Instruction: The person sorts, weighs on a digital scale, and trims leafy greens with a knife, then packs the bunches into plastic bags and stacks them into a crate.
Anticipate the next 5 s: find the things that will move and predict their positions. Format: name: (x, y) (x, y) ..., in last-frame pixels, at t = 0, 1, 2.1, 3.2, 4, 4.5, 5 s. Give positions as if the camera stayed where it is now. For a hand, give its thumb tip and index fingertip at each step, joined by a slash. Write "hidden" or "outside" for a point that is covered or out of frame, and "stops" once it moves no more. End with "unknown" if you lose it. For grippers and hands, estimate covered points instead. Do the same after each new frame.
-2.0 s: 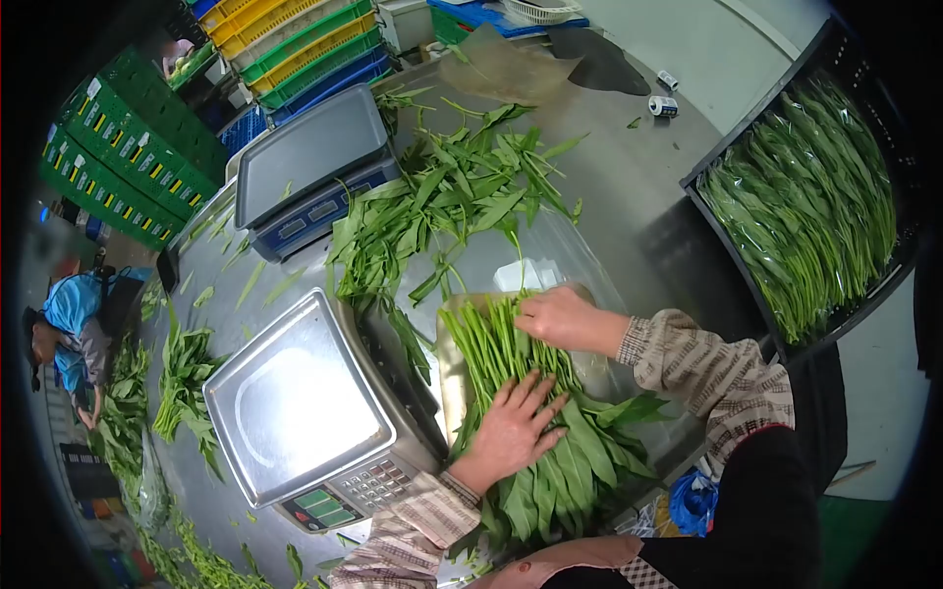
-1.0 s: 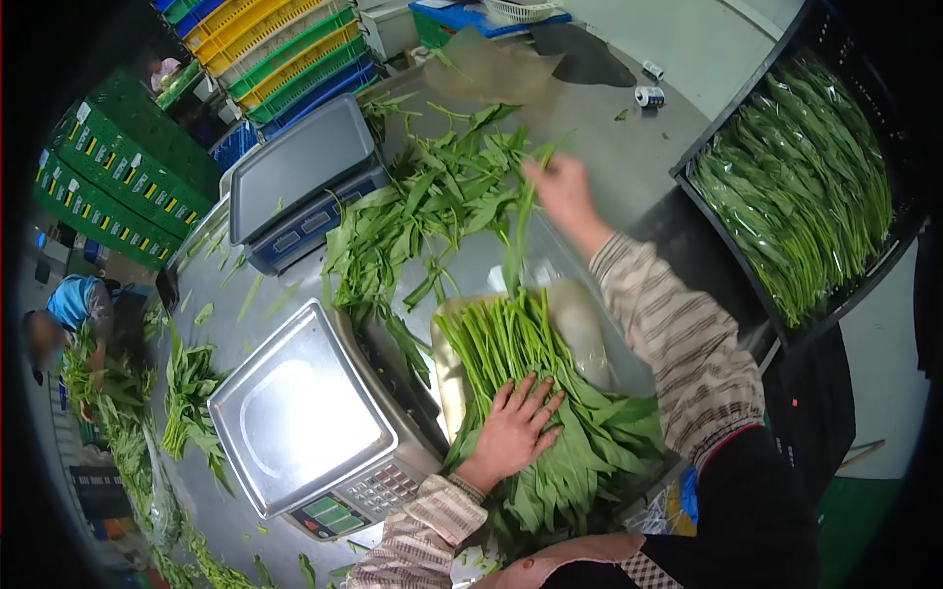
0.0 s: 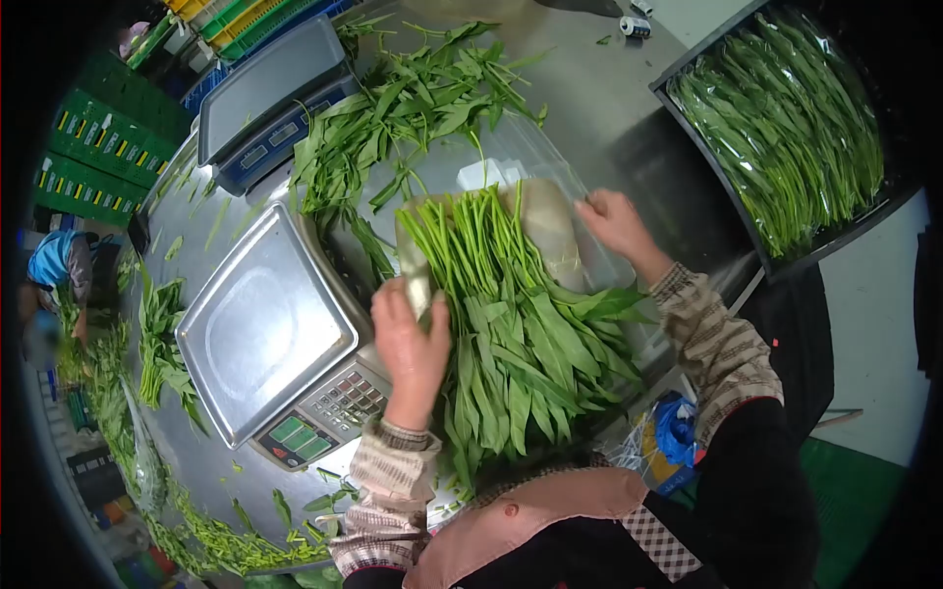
bunch of water spinach: (516, 331) (693, 442) (603, 494) (598, 465) (526, 471) (530, 461) (521, 461)
brown translucent plastic sheet: (498, 258) (643, 348) (576, 438) (568, 410) (531, 410) (535, 400) (526, 398)
clear plastic bag: (538, 184) (521, 306) (517, 286) (511, 279) (502, 297) (514, 293) (511, 301)
left hand: (445, 296)/(409, 280) (531, 399)/(518, 352) (569, 420)/(577, 416) (455, 290)/(424, 256) (475, 439)/(473, 413) (473, 440)/(473, 429) (470, 436)/(457, 389)
right hand: (569, 205)/(580, 203) (651, 390)/(688, 298) (568, 469)/(613, 388) (574, 454)/(608, 399) (571, 432)/(548, 421) (565, 444)/(583, 401) (559, 461)/(568, 424)

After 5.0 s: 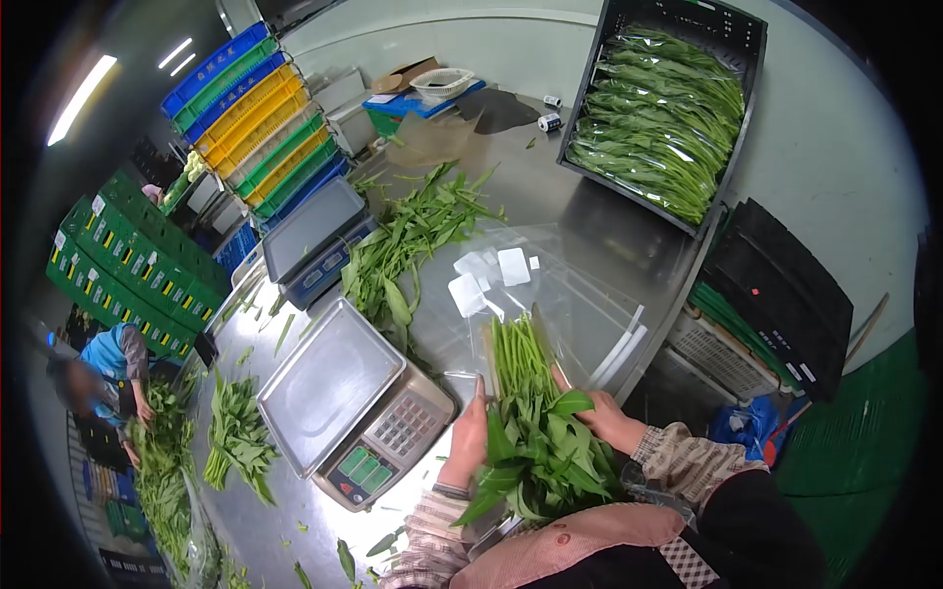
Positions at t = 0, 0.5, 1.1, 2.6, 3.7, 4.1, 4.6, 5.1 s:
bunch of water spinach: (539, 427) (527, 413) (480, 258) (582, 401) (560, 441) (559, 441) stops
brown translucent plastic sheet: (528, 375) (513, 375) (477, 307) (578, 256) stops
clear plastic bag: (513, 339) (520, 389) (490, 309) (562, 392) (569, 450) (564, 446) (564, 450) (561, 454)
left hand: (497, 422)/(478, 383) (513, 501)/(516, 464) (314, 260)/(250, 188) (462, 390)/(448, 391) (570, 564)/(574, 556) (574, 560)/(576, 553) (570, 556)/(572, 549) (553, 561)/(559, 549)
right hand: (571, 419)/(557, 375) (582, 473)/(558, 440) (590, 142)/(528, 77) (655, 367)/(648, 329) (679, 487)/(684, 481) (592, 556)/(593, 545) (588, 552)/(587, 541) (728, 501)/(721, 494)

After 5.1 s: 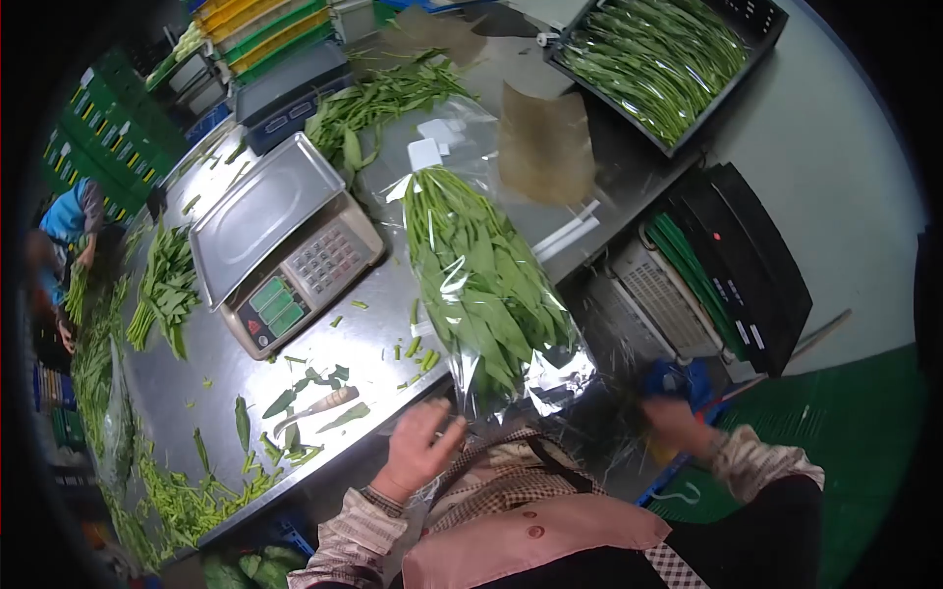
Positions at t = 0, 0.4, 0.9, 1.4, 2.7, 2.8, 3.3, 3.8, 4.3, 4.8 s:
bunch of water spinach: (479, 283) (477, 281) (472, 277) (473, 260) outside outside hidden hidden hidden hidden
brown translucent plastic sheet: (545, 144) (545, 144) (545, 144) (545, 144) (545, 144) (545, 144) (520, 146) (444, 169) (365, 218) (365, 218)
clear plastic bag: (486, 294) (477, 277) (472, 269) (475, 254) outside outside hidden hidden hidden hidden
knife with wooden handle: (318, 406) (318, 406) (318, 406) (318, 406) (318, 406) (318, 406) (318, 406) (286, 393) (266, 426) hidden
left hand: (459, 436)/(468, 416) (445, 392)/(448, 384) (428, 349)/(429, 365) (450, 354)/(439, 332) unknown
right hand: (663, 432)/(657, 421) (579, 338)/(577, 343) (558, 307)/(563, 318) (552, 264)/(537, 267) unknown

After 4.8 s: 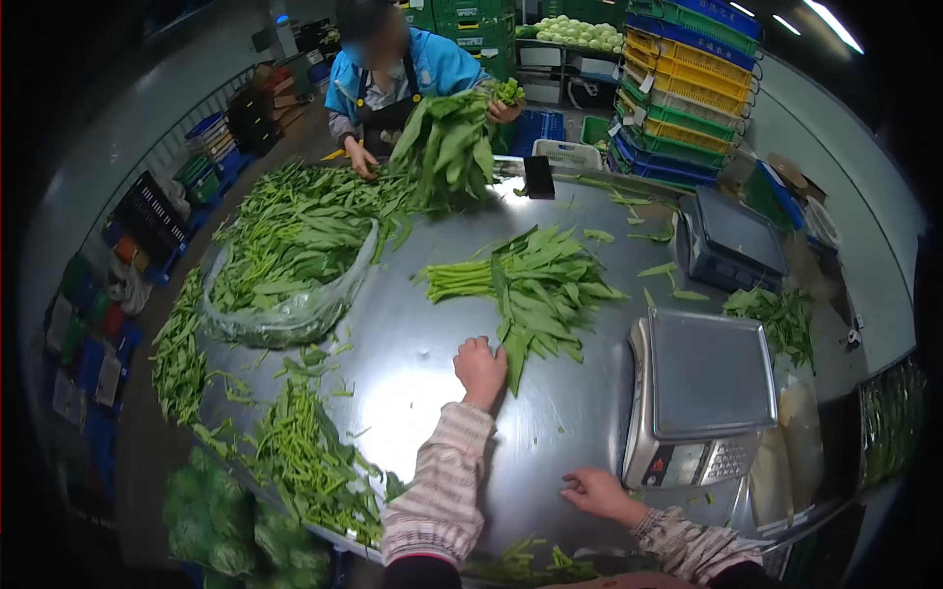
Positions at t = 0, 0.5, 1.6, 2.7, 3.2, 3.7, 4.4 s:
loose bundle of water spinach: (528, 284) (522, 302) (514, 305) (560, 390) (589, 401) (567, 402) (598, 399)
handful of water spinach: hidden hidden hidden hidden (496, 403) (488, 406) (396, 362)
left hand: (496, 352)/(486, 349) (447, 295)/(442, 260) (470, 245)/(459, 256) (549, 453)/(551, 441) (543, 469)/(531, 448) (541, 466)/(522, 447) (517, 472)/(482, 443)
right hand: (563, 493)/(568, 481) (561, 460)/(563, 462) (425, 358)/(424, 363) (588, 428)/(581, 419) (585, 438)/(582, 425) (582, 468)/(603, 447) (510, 488)/(521, 438)

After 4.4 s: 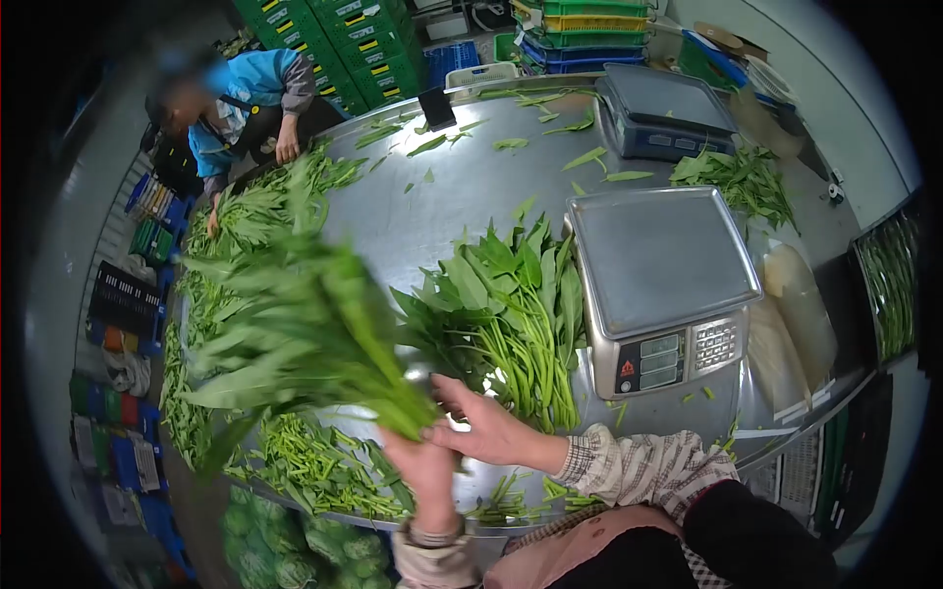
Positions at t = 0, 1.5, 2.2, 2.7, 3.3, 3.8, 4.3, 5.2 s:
loose bundle of water spinach: (508, 317) (510, 317) (527, 321) stops
handful of water spinach: (317, 339) (661, 229) stops
handful of water spinach: hidden hidden (473, 323) (467, 330) (454, 342) (289, 370) (401, 415) (431, 443)
left hand: (439, 414)/(395, 393) (516, 372)/(498, 375) (507, 378)/(499, 374) (501, 387)/(499, 379) (484, 406)/(478, 387) (366, 427)/(353, 407) (443, 483)/(427, 460) (515, 506)/(503, 492)
right hand: (430, 433)/(441, 377) (537, 391)/(543, 378) (521, 399)/(521, 395) (516, 408)/(505, 398) (501, 408)/(502, 394) (485, 424)/(486, 408) (459, 451)/(463, 450) (518, 481)/(528, 488)

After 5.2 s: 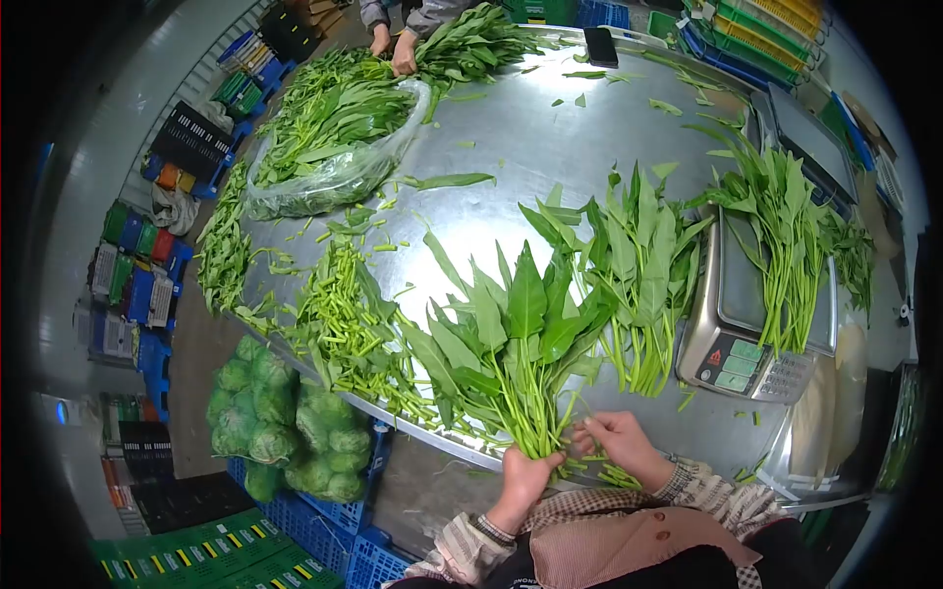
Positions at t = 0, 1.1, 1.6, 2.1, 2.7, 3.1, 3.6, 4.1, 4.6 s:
brown translucent plastic sheet: (825, 409) (825, 409) (825, 409) (825, 409) (825, 409) (815, 411) (837, 418) (847, 405) (847, 405)
handful of water spinach: (513, 353) (753, 226) (789, 94) (750, 215) (762, 241) stops
left hand: (563, 454)/(557, 435) (781, 312)/(765, 284) (860, 150)/(849, 130) (783, 307)/(768, 282) (803, 317)/(775, 293) (763, 320)/(730, 315) (752, 311)/(719, 313) (661, 372)/(636, 369) (616, 364)/(603, 361)
right hand: (582, 428)/(584, 439) (766, 446)/(759, 430) (828, 303)/(819, 295) (805, 309)/(798, 310) (848, 360)/(854, 343) (818, 424)/(826, 413) (824, 416)/(831, 403) (697, 402)/(692, 395) (669, 381)/(671, 381)

